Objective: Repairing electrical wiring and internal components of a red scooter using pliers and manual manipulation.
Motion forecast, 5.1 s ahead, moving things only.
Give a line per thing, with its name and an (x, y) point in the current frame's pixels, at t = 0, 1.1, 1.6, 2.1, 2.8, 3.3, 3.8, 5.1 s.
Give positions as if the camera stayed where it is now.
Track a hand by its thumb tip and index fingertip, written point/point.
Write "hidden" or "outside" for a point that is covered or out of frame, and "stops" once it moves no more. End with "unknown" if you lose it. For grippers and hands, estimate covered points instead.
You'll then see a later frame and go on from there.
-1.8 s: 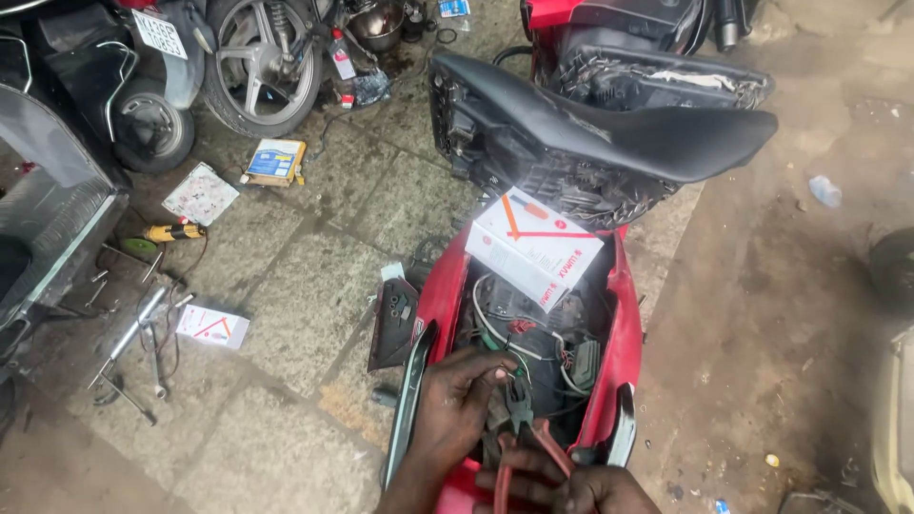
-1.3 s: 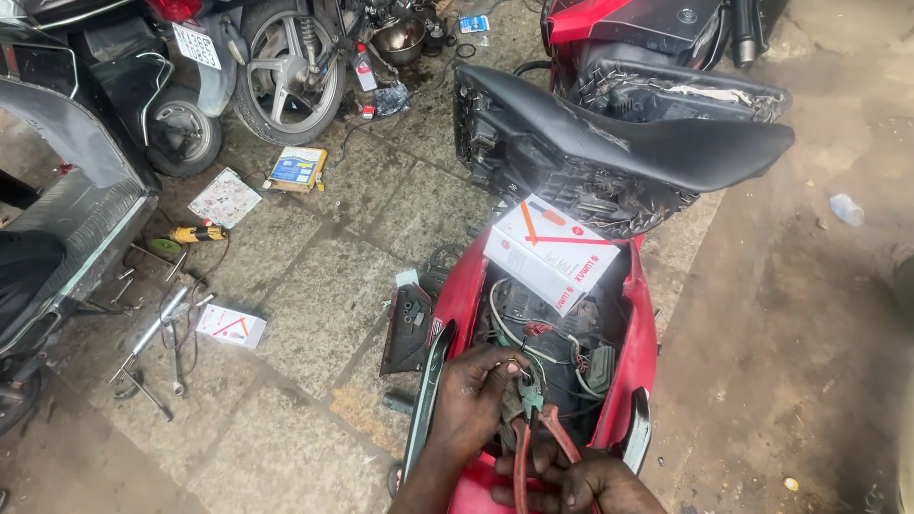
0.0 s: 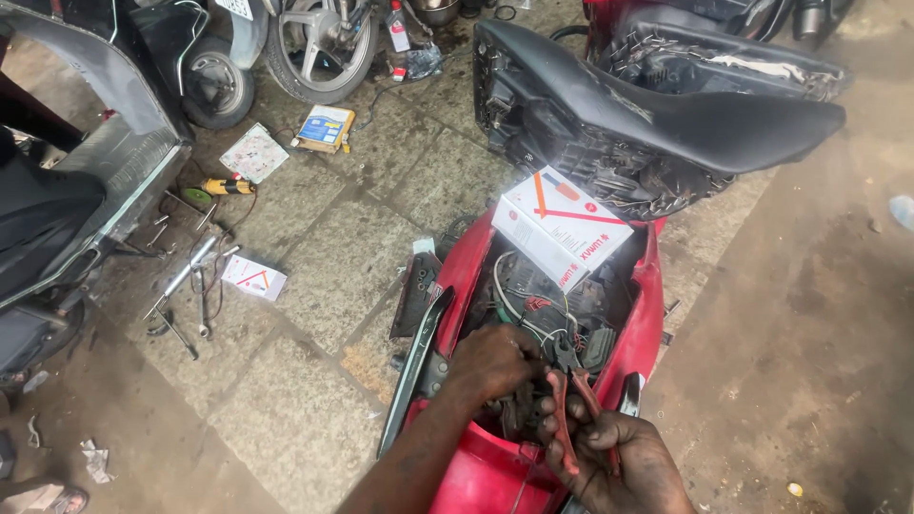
red-handled pliers: (574, 391) hidden hidden (668, 414) (564, 351) (534, 337) (535, 334) (760, 264)
dirty grey rag: (517, 411) (499, 407) (497, 420) (496, 425) (444, 409) (454, 413) (458, 415) (457, 432)
thin wire with green connector: (537, 348) (526, 366) (529, 357) (521, 357) (510, 338) (491, 331) (485, 332) (489, 339)
left hand: (538, 369)/(535, 356) (521, 375)/(521, 375) (514, 376)/(515, 371) (520, 385)/(518, 384) (508, 360)/(506, 350) (507, 367)/(489, 354) (507, 371)/(493, 357) (507, 391)/(501, 373)

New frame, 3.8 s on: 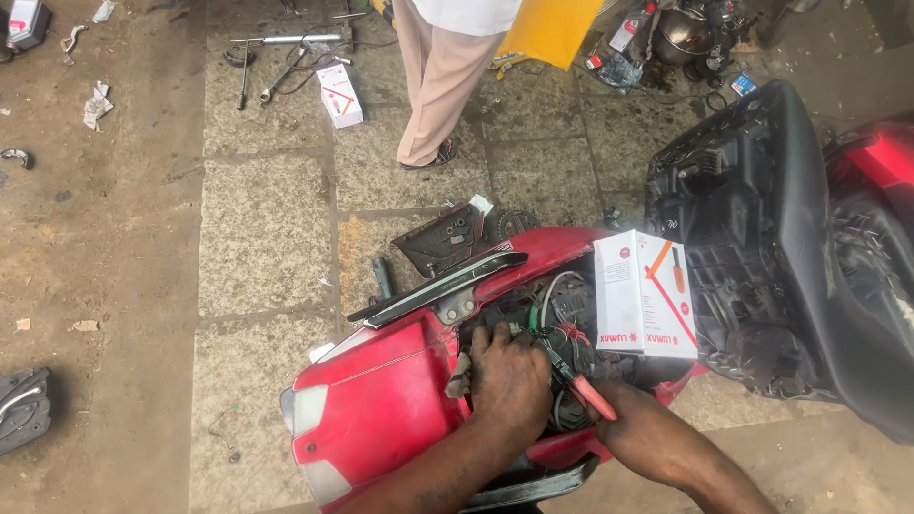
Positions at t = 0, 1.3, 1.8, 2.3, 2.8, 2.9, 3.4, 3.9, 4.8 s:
red-handled pliers: (581, 384) (734, 500) (596, 401) (583, 395) (577, 386) (580, 388) (551, 365) (547, 363) (537, 364)
dirty grey rag: (460, 377) (444, 388) (443, 394) (456, 400) (461, 402) (457, 413) (597, 384) stops
left hand: (532, 387)/(529, 365) (514, 400)/(519, 381) (521, 397)/(519, 380) (544, 394)/(531, 385) (539, 396)/(530, 371) (551, 398)/(540, 368) (540, 383)/(536, 369) (547, 390)/(542, 383) (550, 388)/(548, 383)
right hand: (598, 425)/(583, 398) (741, 513)/(711, 498) (640, 460)/(597, 398) (613, 436)/(581, 383) (606, 421)/(582, 396) (601, 418)/(582, 407) (600, 410)/(587, 408) (592, 409)/(580, 395) (614, 428)/(588, 419)

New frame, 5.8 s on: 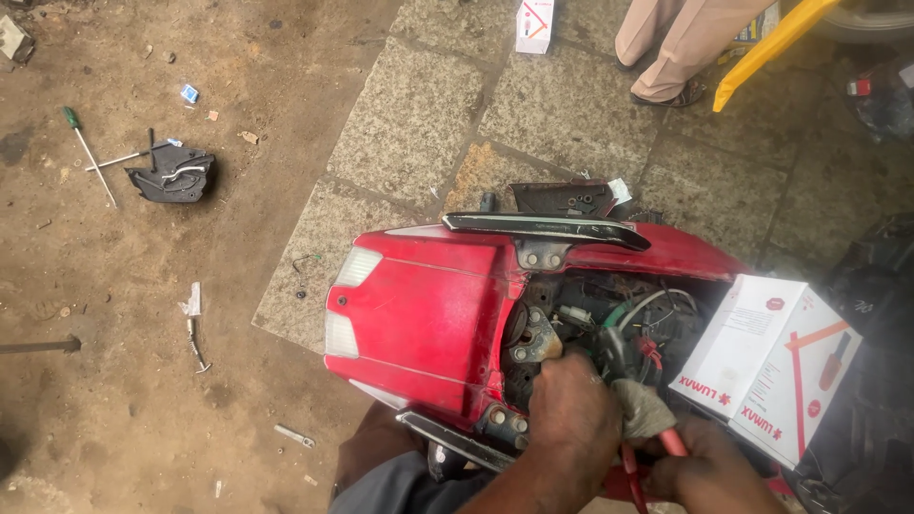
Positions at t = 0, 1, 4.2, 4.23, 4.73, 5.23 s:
red-handled pliers: (643, 440) (636, 414) (633, 410) (633, 407) (653, 421) (669, 451)
dirty grey rag: (643, 410) (630, 427) (635, 440) stops
thin wire with green connector: hidden (576, 339) hidden hidden (589, 347) (598, 347)
left hand: (589, 391)/(587, 384) (590, 369)/(600, 368) (606, 385)/(605, 390) (606, 384)/(605, 389) (604, 376)/(606, 381) (604, 373)/(604, 379)
right hand: (651, 468)/(629, 428) (653, 474)/(640, 449) outside/(639, 490) (662, 504)/(639, 481) (698, 442)/(669, 401) (676, 490)/(663, 451)

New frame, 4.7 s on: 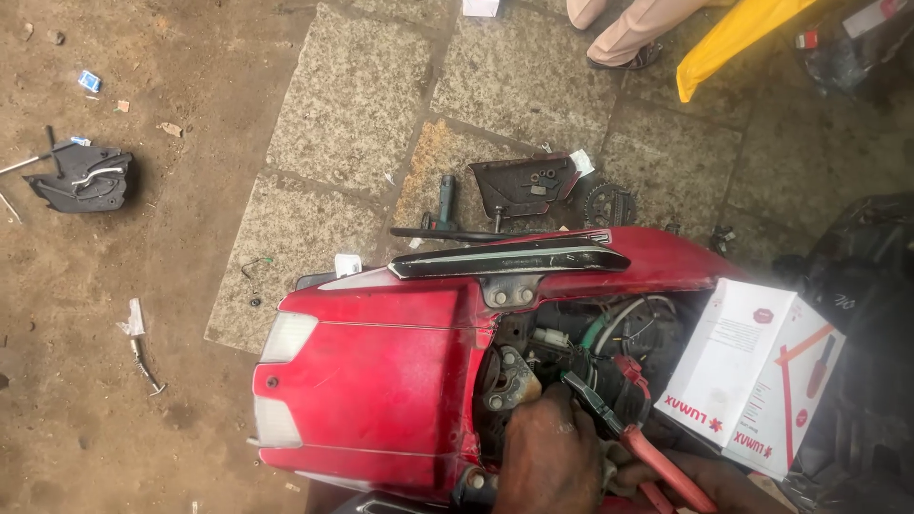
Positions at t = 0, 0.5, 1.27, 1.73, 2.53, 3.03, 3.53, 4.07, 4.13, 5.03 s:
red-handled pliers: (631, 440) (648, 464) (650, 476) (654, 485) (624, 463) (695, 493) (640, 471) (644, 475) (643, 474) (661, 469)
thin wire with green connector: (560, 374) (569, 373) (575, 376) (579, 376) (584, 379) (580, 378) (584, 384) stops
left hand: (577, 409)/(580, 410) (578, 405)/(578, 409) (590, 411)/(585, 415) (585, 402)/(584, 406) (593, 407)/(592, 415) (585, 408)/(584, 413) (591, 416)/(591, 419) (589, 425)/(592, 420) stops
right hand: (679, 466)/(647, 413) (657, 509)/(642, 462) outside/(667, 503) outside/(649, 503) outside/(629, 488) outside outside/(647, 468) outside/(651, 472) outside/(649, 471) outside/(671, 500)

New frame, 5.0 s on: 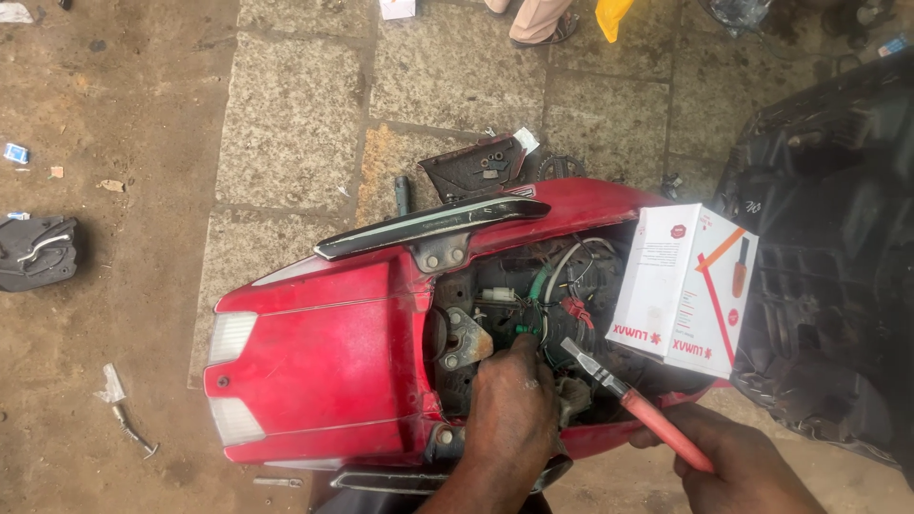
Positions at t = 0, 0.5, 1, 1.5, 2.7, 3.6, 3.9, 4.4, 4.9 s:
red-handled pliers: (633, 401) (612, 409) (616, 404) (618, 406) (555, 414) (550, 443) (532, 444) (595, 442) (586, 430)
thin wire with green connector: (527, 331) (534, 329) (536, 330) (535, 329) (548, 335) (566, 352) (557, 354) (565, 354) (573, 348)
left hand: (537, 367)/(543, 362) (536, 365)/(545, 353) (541, 361)/(552, 350) (540, 360)/(550, 347) (530, 341)/(531, 339) (542, 351)/(554, 353) (541, 350)/(545, 345) (553, 340)/(566, 342) (567, 346)/(575, 348)
right hand: (689, 458)/(647, 427) (670, 492)/(614, 404) (682, 478)/(610, 407) (683, 471)/(610, 403) (579, 491)/(555, 428) outside/(539, 486) (514, 507)/(537, 454) outside/(600, 448) (607, 513)/(591, 434)

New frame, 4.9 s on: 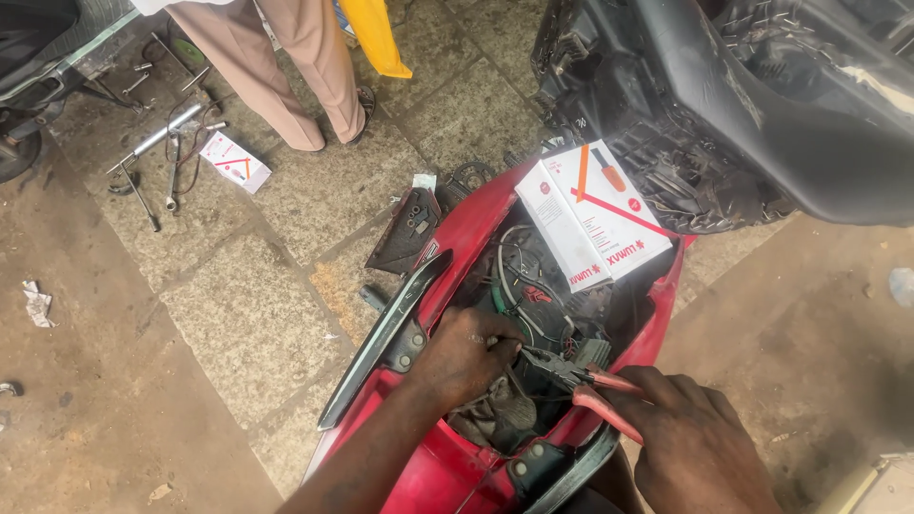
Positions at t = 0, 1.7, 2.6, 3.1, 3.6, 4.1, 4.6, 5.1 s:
red-handled pliers: (588, 385) (593, 413) (530, 308) (555, 318) (603, 403) (606, 409) (609, 420) (642, 465)
thin wire with green connector: (521, 343) (525, 352) (521, 335) (539, 347) (538, 355) (540, 361) (548, 358) (546, 351)
left hand: (515, 347)/(524, 341) (516, 357)/(519, 346) (515, 345)/(517, 333) (523, 360)/(527, 343) (532, 370)/(536, 360) (535, 374)/(538, 369) (539, 378)/(543, 375) (537, 362)/(540, 350)
right hand: (649, 434)/(593, 385) (621, 470)/(611, 430) (544, 350)/(534, 316) (582, 367)/(559, 316) (638, 464)/(622, 416) (647, 459)/(640, 421) (640, 463)/(639, 430) outside/(637, 470)

